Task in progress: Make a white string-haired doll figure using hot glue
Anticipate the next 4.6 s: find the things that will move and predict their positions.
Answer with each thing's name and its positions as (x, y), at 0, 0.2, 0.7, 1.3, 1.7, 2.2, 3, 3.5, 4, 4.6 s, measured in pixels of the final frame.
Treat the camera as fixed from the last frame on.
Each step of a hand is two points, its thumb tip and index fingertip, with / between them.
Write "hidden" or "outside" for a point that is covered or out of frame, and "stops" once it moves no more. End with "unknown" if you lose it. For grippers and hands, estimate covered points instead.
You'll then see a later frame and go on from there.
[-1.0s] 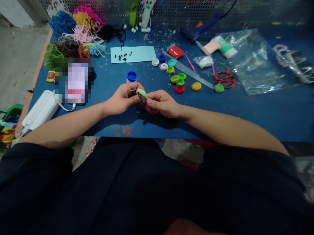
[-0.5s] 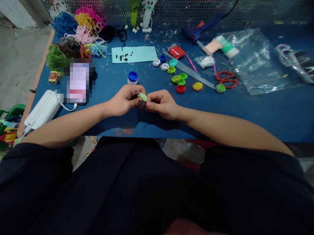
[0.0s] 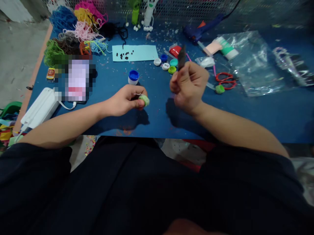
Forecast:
small light green yarn tuft: (145, 100) (143, 92) (145, 93) (145, 100) (146, 93) (146, 96) (148, 99) (140, 91) (144, 90) (142, 88)
dark comb: (181, 63) (154, 96) (148, 100) (182, 53) (152, 104) (150, 106) (157, 111) (158, 106) (159, 99) (147, 97)
left hand: (152, 105)/(142, 103) (149, 97)/(143, 97) (154, 100)/(144, 99) (153, 104)/(142, 102) (154, 96)/(144, 97) (154, 102)/(146, 102) (153, 108)/(144, 105) (147, 91)/(138, 96) (144, 93)/(142, 95) (145, 96)/(139, 93)
right hand: (175, 77)/(171, 88) (160, 93)/(160, 103) (150, 102)/(150, 109) (182, 66)/(170, 83) (148, 102)/(148, 97) (149, 103)/(154, 103) (150, 103)/(159, 106) (147, 101)/(148, 100) (147, 107)/(150, 102) (149, 96)/(152, 108)

